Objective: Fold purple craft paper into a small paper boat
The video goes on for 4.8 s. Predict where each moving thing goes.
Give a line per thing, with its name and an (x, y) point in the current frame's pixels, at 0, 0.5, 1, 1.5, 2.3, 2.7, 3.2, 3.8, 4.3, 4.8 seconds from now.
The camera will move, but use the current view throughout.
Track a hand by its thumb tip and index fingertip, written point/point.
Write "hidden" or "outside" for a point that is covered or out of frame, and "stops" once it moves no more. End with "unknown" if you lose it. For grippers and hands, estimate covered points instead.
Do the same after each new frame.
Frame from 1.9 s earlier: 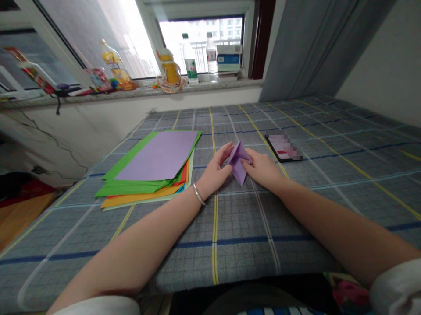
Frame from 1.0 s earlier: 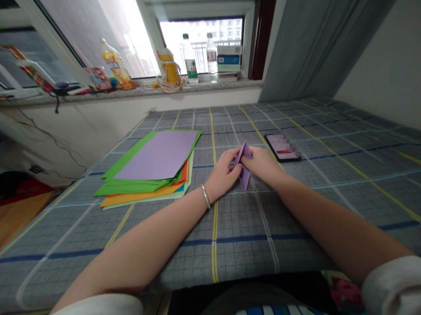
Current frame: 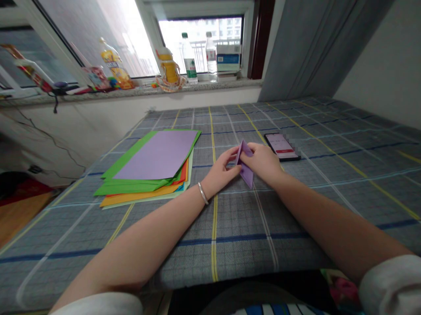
folded purple paper boat: (245, 165) (243, 165) (238, 158) (242, 159) (236, 160) (237, 164) (237, 167) (236, 168) (238, 167) (240, 168)
left hand: (243, 168)/(243, 149) (239, 163)/(241, 148) (237, 161)/(233, 147) (241, 166)/(239, 150) (231, 162)/(234, 145) (224, 164)/(235, 154) (221, 168)/(237, 159) (221, 171)/(237, 165) (225, 171)/(237, 168) (231, 173)/(237, 169)
right hand: (240, 152)/(242, 156) (240, 149)/(241, 153) (236, 169)/(236, 158) (238, 162)/(237, 157) (241, 157)/(238, 153) (245, 160)/(237, 156) (246, 163)/(239, 159) (241, 167)/(240, 164) (238, 176)/(238, 161) (237, 178)/(238, 164)

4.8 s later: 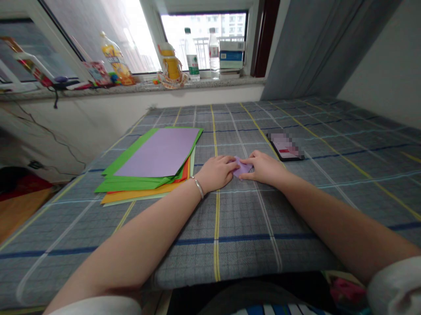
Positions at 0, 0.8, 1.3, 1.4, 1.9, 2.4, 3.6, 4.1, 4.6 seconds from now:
folded purple paper boat: (242, 167) (241, 166) (239, 166) (239, 166) (238, 159) (236, 155) (237, 162) (239, 169) (241, 160)
left hand: (233, 172)/(239, 168) (237, 170)/(234, 167) (231, 172)/(224, 174) (232, 172)/(225, 173) (236, 171)/(229, 161) (236, 159)/(235, 164) (231, 151)/(228, 165) (233, 154)/(228, 166) (241, 163)/(233, 171)
right hand: (239, 177)/(240, 163) (236, 177)/(242, 166) (236, 176)/(250, 169) (237, 177)/(251, 168) (237, 173)/(243, 157) (236, 165)/(236, 162) (235, 164)/(233, 163) (239, 153)/(238, 165) (243, 151)/(243, 158)

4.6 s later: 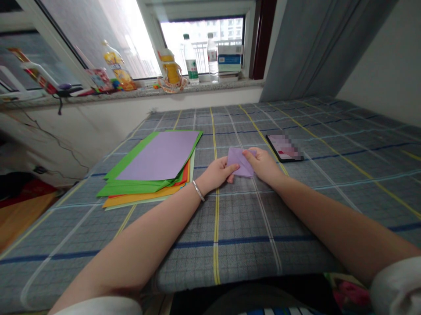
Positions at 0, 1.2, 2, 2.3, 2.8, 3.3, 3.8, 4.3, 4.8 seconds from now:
folded purple paper boat: (240, 162) (238, 158) (235, 161) (234, 163) (235, 165) (241, 171) (242, 172) (241, 166) (242, 169)
left hand: (240, 165)/(233, 174) (229, 156)/(231, 154) (231, 156)/(234, 155) (229, 154)/(231, 153) (224, 149)/(223, 151) (228, 164)/(235, 164) (227, 171)/(231, 168) (223, 167)/(226, 161) (227, 168)/(233, 167)
right hand: (242, 153)/(243, 160) (238, 166)/(237, 162) (239, 158)/(241, 160) (240, 156)/(242, 159) (240, 154)/(247, 155) (251, 162)/(242, 154) (247, 162)/(254, 164) (253, 159)/(261, 163) (249, 165)/(245, 162)

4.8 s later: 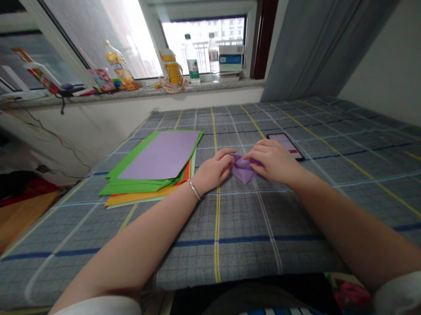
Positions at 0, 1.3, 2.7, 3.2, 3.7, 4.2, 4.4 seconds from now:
left hand: (228, 168)/(234, 166) (230, 165)/(227, 165) (220, 165)/(216, 169) (233, 171)/(234, 162) (235, 176)/(234, 159) (227, 178)/(230, 161) (226, 178)/(230, 162)
right hand: (250, 165)/(246, 161) (247, 166)/(252, 161) (241, 170)/(244, 164) (238, 173)/(244, 165) (239, 176)/(244, 164) (246, 177)/(248, 161) (250, 176)/(247, 160)

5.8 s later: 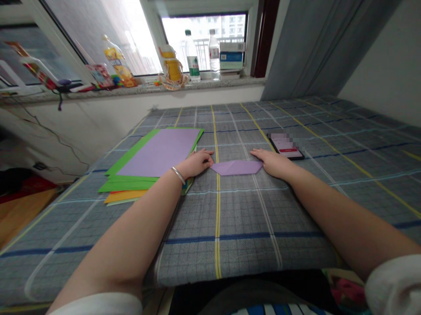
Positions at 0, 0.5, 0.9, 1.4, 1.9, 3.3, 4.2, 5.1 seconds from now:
folded purple paper boat: (237, 167) (242, 164) (243, 165) (247, 169) (242, 174) (242, 181) (242, 181) (242, 169)
left hand: (211, 164)/(212, 167) (231, 167)/(230, 158) (232, 172)/(229, 167) (234, 171)/(231, 169) (229, 174)/(232, 176) (232, 177)/(234, 181) (229, 177)/(233, 182) (224, 174)/(234, 171)
right hand: (263, 161)/(250, 153) (264, 155)/(252, 152) (255, 160)/(246, 157) (245, 171)/(245, 170) (242, 171)/(238, 175) (245, 176)/(242, 182) (243, 176)/(242, 182) (251, 172)/(245, 173)

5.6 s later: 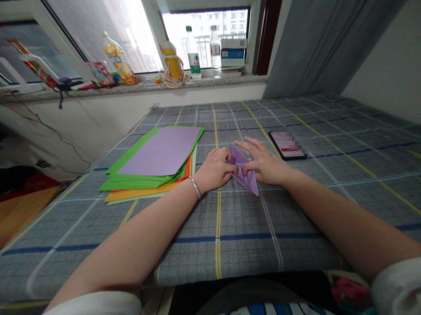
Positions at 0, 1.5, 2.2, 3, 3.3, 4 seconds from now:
folded purple paper boat: (243, 171) (240, 166) (239, 163) (263, 132) stops
left hand: (232, 173)/(235, 175) (224, 156)/(228, 152) (227, 162)/(232, 154) (225, 163)/(230, 148) (225, 164)/(231, 150) (225, 165)/(230, 155)
right hand: (249, 172)/(247, 176) (252, 159)/(252, 162) (242, 170)/(251, 169) (270, 138)/(273, 138) (271, 139)/(271, 136) (270, 138)/(277, 121)

